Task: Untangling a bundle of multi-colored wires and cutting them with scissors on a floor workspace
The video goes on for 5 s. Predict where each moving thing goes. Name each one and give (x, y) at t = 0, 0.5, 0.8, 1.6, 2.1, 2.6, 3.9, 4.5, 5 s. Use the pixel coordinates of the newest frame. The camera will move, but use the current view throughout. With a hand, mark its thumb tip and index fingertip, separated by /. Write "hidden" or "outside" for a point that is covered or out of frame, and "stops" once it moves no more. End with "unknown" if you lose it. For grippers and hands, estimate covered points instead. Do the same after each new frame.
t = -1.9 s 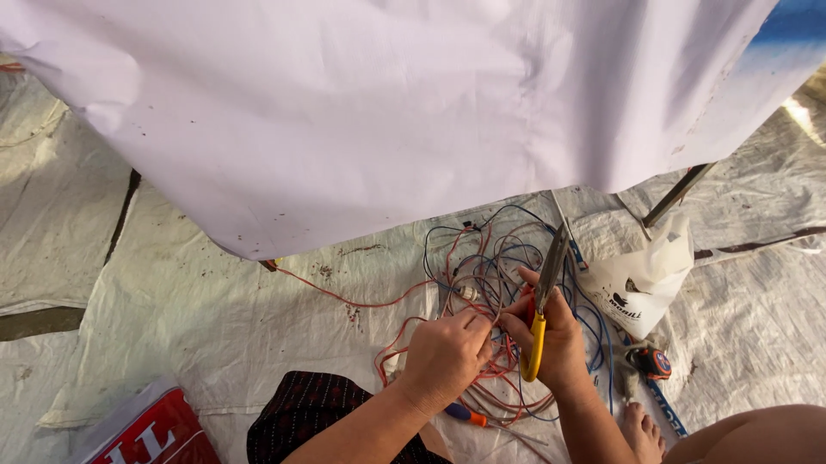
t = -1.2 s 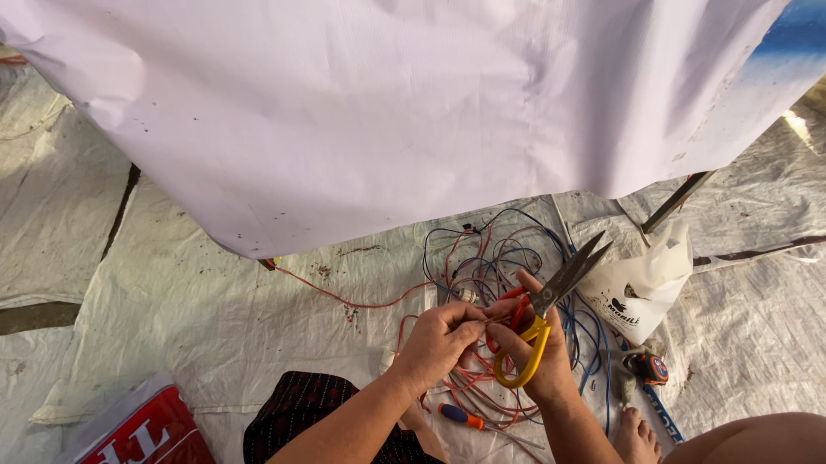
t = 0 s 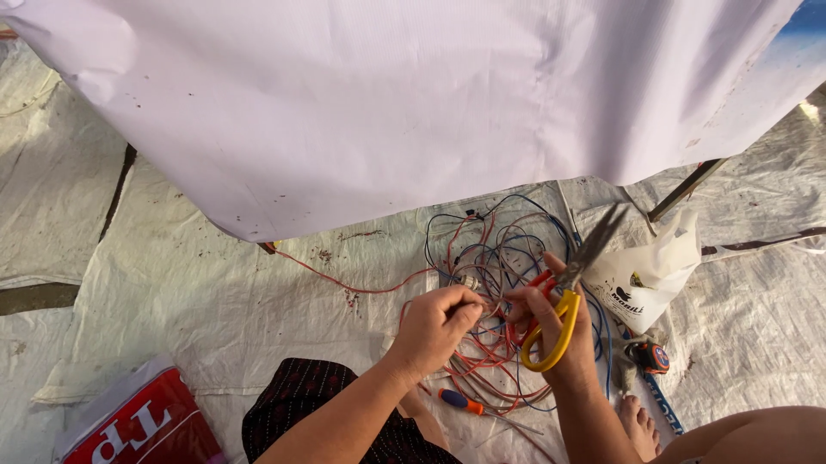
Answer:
scissors with yellow and red handles: (563, 291) (547, 297) (553, 296) (540, 302) (547, 301) (553, 298) (547, 300) (508, 369) (514, 376)
short red wire: (408, 309) (408, 306) (407, 308) (408, 308) (406, 307) (404, 308) (472, 297) (409, 303) (449, 346)
right hand: (535, 292)/(547, 257) (504, 318)/(528, 263) (510, 313)/(538, 261) (497, 317)/(525, 264) (503, 314)/(532, 262) (514, 308)/(542, 256) (501, 317)/(530, 257) (512, 375)/(514, 363) (483, 318)/(486, 291)

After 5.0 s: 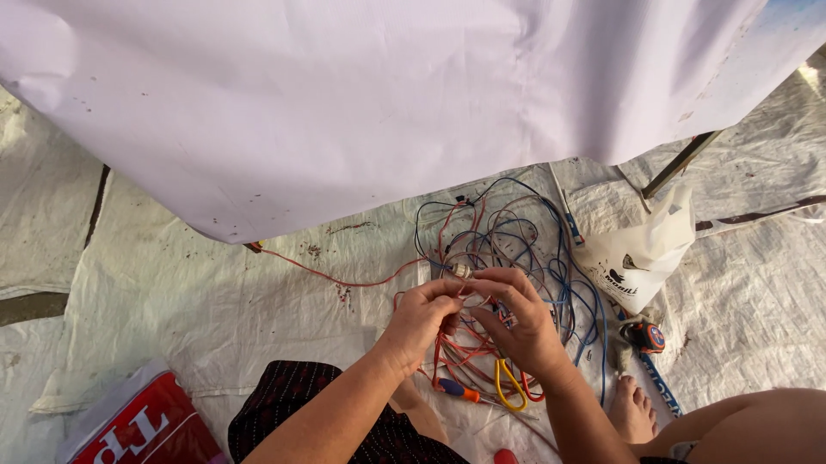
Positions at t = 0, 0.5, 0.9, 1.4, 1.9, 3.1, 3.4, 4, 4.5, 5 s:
short red wire: (436, 342) (431, 345) (441, 333) (440, 330) (441, 331) (391, 303) (390, 303) (390, 304) (388, 304) (460, 284)
left hand: (459, 303)/(470, 293) (459, 296)/(458, 290) (460, 298)/(457, 291) (459, 295)/(451, 288) (461, 297)/(453, 291) (464, 311)/(468, 304) (467, 311)/(469, 305) (467, 306)/(466, 303) (471, 310)/(471, 307) (453, 287)/(455, 288)
right hand: (470, 311)/(471, 284) (475, 302)/(475, 293) (481, 298)/(481, 307) (522, 281)/(494, 272) (481, 298)/(480, 304) (484, 296)/(485, 312) (501, 290)/(500, 329) (478, 302)/(476, 298) (491, 294)/(489, 313) (466, 315)/(471, 287)

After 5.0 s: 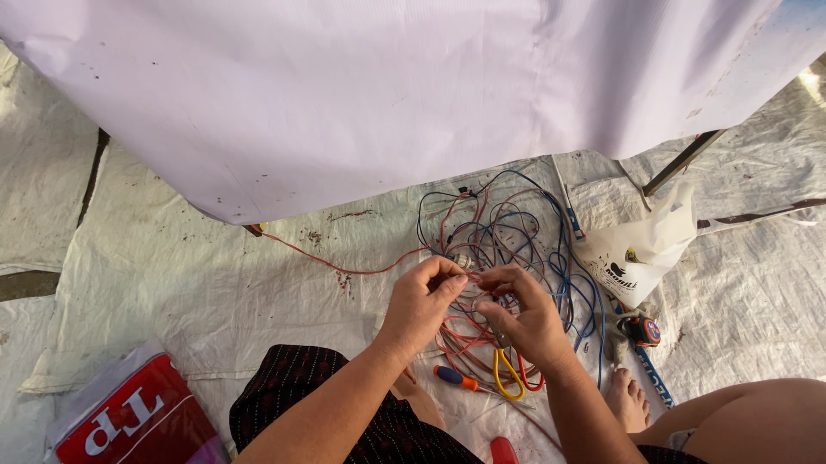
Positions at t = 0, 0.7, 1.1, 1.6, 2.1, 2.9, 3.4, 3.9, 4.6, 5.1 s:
scissors with yellow and red handles: (507, 360) (507, 360) (507, 360) (507, 360) (507, 360) (507, 360) (507, 360) (507, 360) (499, 322) (516, 320)
short red wire: (467, 277) (399, 293) (400, 291) (402, 275) (409, 298) (339, 308) (358, 288) (346, 296) (383, 311) (455, 326)
left hand: (461, 280)/(463, 281) (474, 300)/(472, 293) (472, 294)/(472, 293) (476, 289)/(473, 285) (412, 239)/(412, 239) (321, 228)/(316, 216) (322, 229)/(320, 217) (314, 229)/(313, 220) (398, 255)/(402, 252) (468, 273)/(467, 279)
right hand: (473, 308)/(479, 280) (493, 288)/(489, 298) (502, 288)/(494, 260) (492, 281)/(493, 289) (492, 275)/(488, 268) (375, 353)/(374, 336) (415, 366)/(411, 365) (522, 298)/(537, 289) (506, 351)/(512, 329) (512, 348)/(509, 324)

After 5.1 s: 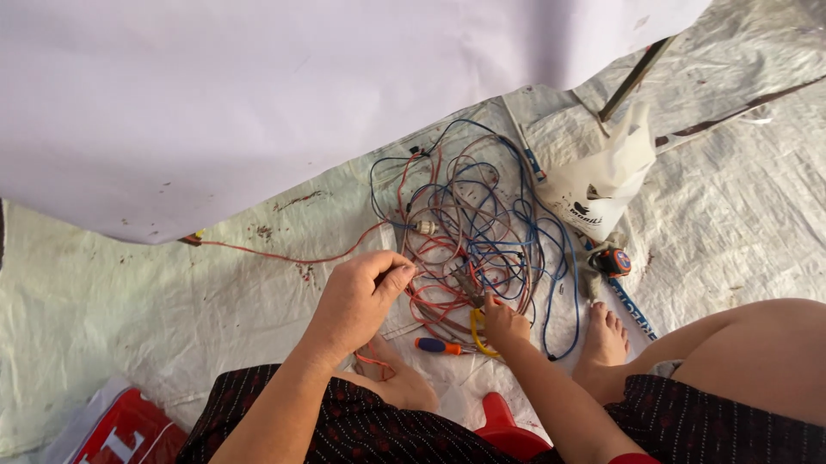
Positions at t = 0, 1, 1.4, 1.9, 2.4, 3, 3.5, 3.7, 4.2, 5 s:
scissors with yellow and red handles: (479, 304) (436, 358) stops
short red wire: (372, 361) (388, 353) (356, 365) (330, 360) (306, 328) (353, 423) stops
long blue wire: (523, 245) (523, 245) (523, 245) (517, 252) (531, 250) (377, 316) (257, 233) (240, 251) (340, 299) (208, 272)
left hand: (408, 271)/(411, 276) (388, 261)/(386, 271) (355, 249)/(363, 248) (320, 241)/(325, 236) (275, 217)/(281, 216) (461, 327)/(454, 242) outside/(45, 249) outside (237, 214)/(229, 163) outside/(2, 262)
right hand: (491, 320)/(485, 295) (541, 275)/(566, 256) (516, 281)/(519, 281) (493, 350)/(492, 351) (640, 185)/(615, 172) (478, 332)/(463, 302) (543, 236)/(544, 227) (555, 247)/(559, 241) (525, 210)/(524, 212) (507, 285)/(509, 283)

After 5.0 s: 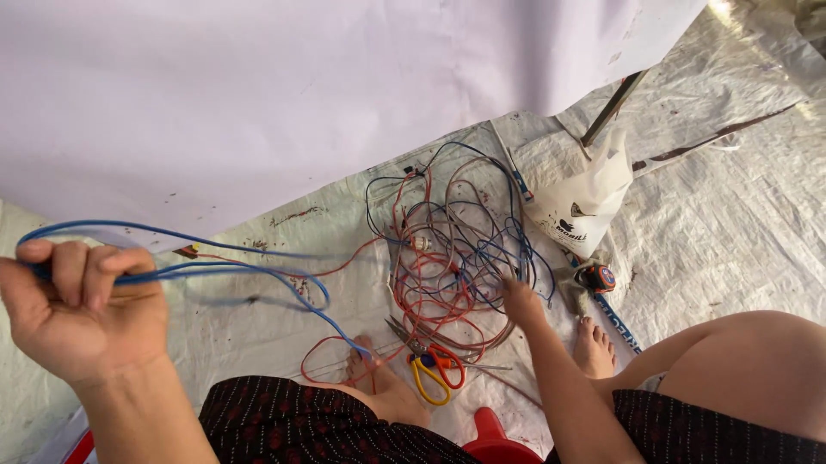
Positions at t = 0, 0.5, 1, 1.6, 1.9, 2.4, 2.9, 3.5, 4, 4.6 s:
long blue wire: (219, 268) (367, 249) (405, 303) (238, 261) (177, 293) (356, 305) (404, 323) (310, 274) (272, 281) (321, 291)
left hand: (4, 257)/(27, 259) (358, 233)/(377, 244) (413, 261)/(433, 297) (51, 256)/(53, 250) outside/(4, 254) (356, 234)/(362, 232) (440, 283)/(444, 293) (301, 234)/(307, 241) (160, 227)/(171, 229) (204, 222)/(221, 188)
right hand: (500, 290)/(503, 289) (456, 263)/(447, 259) (495, 231)/(487, 235) (537, 265)/(533, 259) (529, 256)/(531, 253) (427, 282)/(421, 283) (467, 254)/(466, 255) (541, 233)/(525, 240) (525, 254)/(528, 248) (438, 317)/(441, 312)

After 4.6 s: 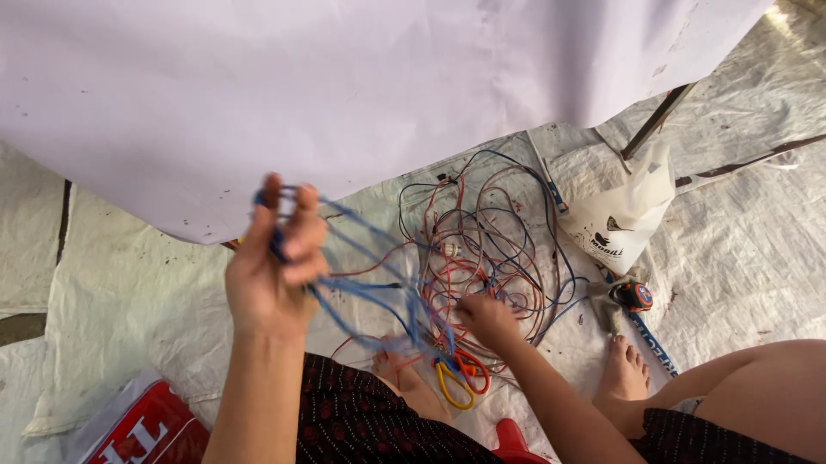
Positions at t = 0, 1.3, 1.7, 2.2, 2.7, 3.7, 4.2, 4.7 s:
long blue wire: (355, 277) (414, 317) (428, 286) (239, 268) (443, 328) (305, 244) (448, 295) (416, 308)
left hand: (259, 205)/(276, 176) (435, 315)/(438, 314) (407, 280)/(410, 288) (147, 231)/(151, 238) (441, 256)/(444, 296) (390, 238)/(393, 253) (450, 284)/(447, 294) (410, 285)/(405, 268)
right hand: (460, 315)/(463, 311) (395, 372)/(386, 359) (500, 266)/(504, 261) (505, 298)/(502, 287) (463, 285)/(467, 270) (458, 291)/(447, 281) (520, 269)/(511, 247) (442, 289)/(447, 272)

